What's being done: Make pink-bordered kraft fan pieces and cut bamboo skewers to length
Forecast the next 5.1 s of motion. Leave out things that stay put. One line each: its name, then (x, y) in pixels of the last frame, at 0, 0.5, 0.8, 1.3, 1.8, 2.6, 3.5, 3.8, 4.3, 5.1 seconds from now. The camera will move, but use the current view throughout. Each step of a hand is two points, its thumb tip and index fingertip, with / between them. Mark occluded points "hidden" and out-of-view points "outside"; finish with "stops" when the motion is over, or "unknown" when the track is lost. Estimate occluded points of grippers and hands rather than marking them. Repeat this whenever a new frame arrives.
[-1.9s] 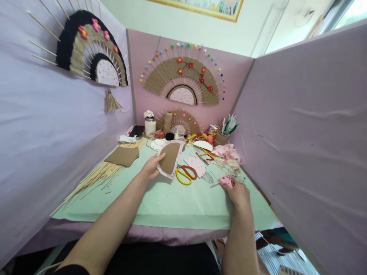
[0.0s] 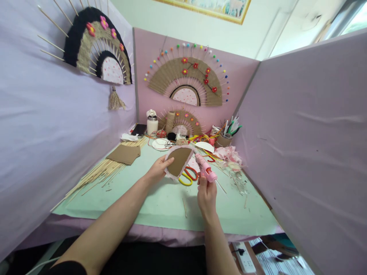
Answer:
pink hot glue gun: (208, 170) (206, 170) (206, 170) (206, 170) (204, 169) (202, 169) (196, 170) (195, 171) (194, 171) (206, 170)

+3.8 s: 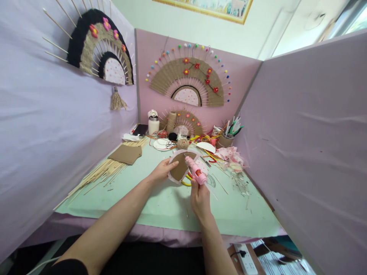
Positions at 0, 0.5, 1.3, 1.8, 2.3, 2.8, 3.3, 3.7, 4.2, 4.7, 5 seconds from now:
pink-bordered kraft semicircle: (181, 167) (181, 167) (178, 165) (177, 163) (179, 165) (179, 167) (175, 169) (174, 169) (178, 173) (175, 175) (174, 174)
pink hot glue gun: (197, 171) (195, 172) (207, 171) (223, 185) (225, 189) stops
left hand: (179, 162)/(182, 160) (179, 162)/(182, 160) (177, 159)/(179, 158) (174, 157)/(177, 156) (176, 159)/(180, 159) (177, 161)/(181, 160) (175, 160)/(178, 161) (174, 159)/(178, 159) (178, 165)/(180, 167) stops
right hand: (193, 179)/(191, 170) (191, 179)/(190, 168) (204, 176)/(203, 171) (219, 184)/(225, 181) (186, 161)/(185, 150) (189, 160)/(187, 150) (186, 166)/(186, 154) (187, 167)/(185, 155) (206, 155)/(190, 153) (191, 167)/(181, 158) (189, 170)/(180, 162)

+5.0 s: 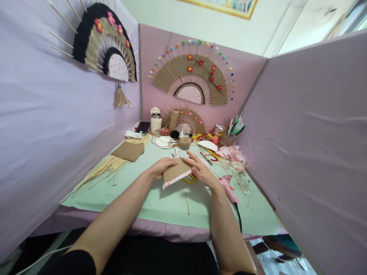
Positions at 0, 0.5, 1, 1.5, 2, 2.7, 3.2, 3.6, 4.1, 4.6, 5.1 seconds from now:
pink-bordered kraft semicircle: (177, 171) (180, 177) (178, 181) (178, 180) (179, 176) (178, 170) (179, 169) (179, 172) (180, 176) (180, 174) (177, 170)
left hand: (180, 162)/(182, 164) (183, 169)/(184, 172) (183, 175)/(182, 177) (183, 174)/(182, 176) (183, 168)/(182, 170) (182, 162)/(180, 164) (181, 161)/(180, 163) (183, 165)/(182, 167) (184, 169)/(183, 171) (183, 166)/(182, 168) (181, 162)/(180, 164)
right hand: (192, 168)/(183, 159) (197, 156)/(194, 164) (186, 167)/(188, 173) (188, 166)/(187, 173) (192, 159)/(192, 170) (191, 159)/(194, 169) (195, 157)/(194, 168) (190, 159)/(193, 169) (187, 162)/(190, 169) (190, 162)/(190, 168) (192, 161)/(194, 169)

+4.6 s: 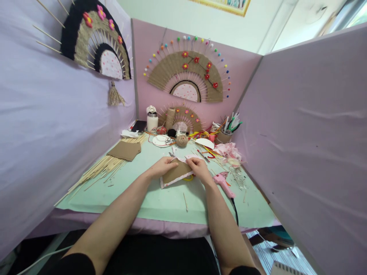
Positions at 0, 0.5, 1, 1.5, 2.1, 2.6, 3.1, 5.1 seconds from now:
pink-bordered kraft semicircle: (177, 172) (174, 168) (182, 152) (170, 149) (181, 169) (183, 174) (182, 179) (177, 159)
pink hot glue gun: (223, 183) (223, 183) (223, 183) (223, 183) (223, 183) (223, 183) (223, 183) (237, 167)
left hand: (180, 165)/(179, 166) (178, 161)/(177, 162) (169, 148)/(171, 148) (173, 151)/(176, 150) (182, 169)/(183, 168) (182, 166)/(185, 165) (184, 172)/(182, 173) (173, 155)/(173, 157)
right hand: (187, 160)/(187, 166) (189, 159)/(191, 166) (197, 153)/(197, 161) (180, 164)/(181, 167) (186, 160)/(182, 160) (188, 159)/(185, 157) (185, 159)/(183, 159) (235, 174)/(232, 173)

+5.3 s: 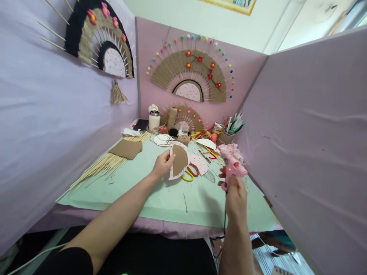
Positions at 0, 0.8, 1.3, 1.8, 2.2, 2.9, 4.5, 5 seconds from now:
pink-bordered kraft semicircle: (179, 160) (180, 167) (181, 167) (181, 166) (181, 166) (182, 166) (181, 163) (181, 162)
pink hot glue gun: (234, 170) (194, 166) (195, 166) (196, 165) (196, 165) (197, 165) (201, 167) (202, 167)
left hand: (176, 155)/(176, 157) (179, 161)/(176, 165) (179, 161)/(176, 165) (179, 161)/(176, 166) (180, 161)/(175, 165) stops
right hand: (231, 174)/(222, 171) (195, 175)/(187, 177) (195, 175)/(187, 177) (196, 175)/(189, 177) (196, 175)/(189, 178) (197, 175)/(191, 179) (200, 175)/(195, 180) (201, 175)/(194, 180)

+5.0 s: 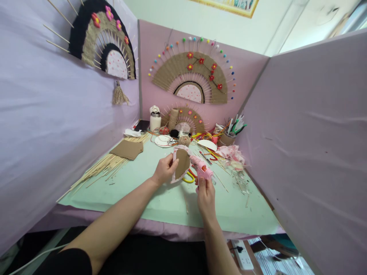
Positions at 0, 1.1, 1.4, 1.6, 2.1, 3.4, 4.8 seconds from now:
pink-bordered kraft semicircle: (181, 163) (190, 173) (188, 172) (186, 172) (179, 176) (178, 182) (180, 185)
pink hot glue gun: (202, 168) (234, 191) stops
left hand: (178, 160)/(174, 165) (183, 167)/(188, 166) (184, 165)/(188, 166) (184, 165)/(187, 167) (182, 165)/(182, 168) (182, 173)/(183, 174) (183, 178)/(182, 180)
right hand: (201, 177)/(195, 181) (209, 150)/(187, 157) (208, 155)/(182, 157) (204, 158)/(183, 155) (190, 174)/(182, 156) (190, 170)/(181, 158) (190, 161)/(187, 169)

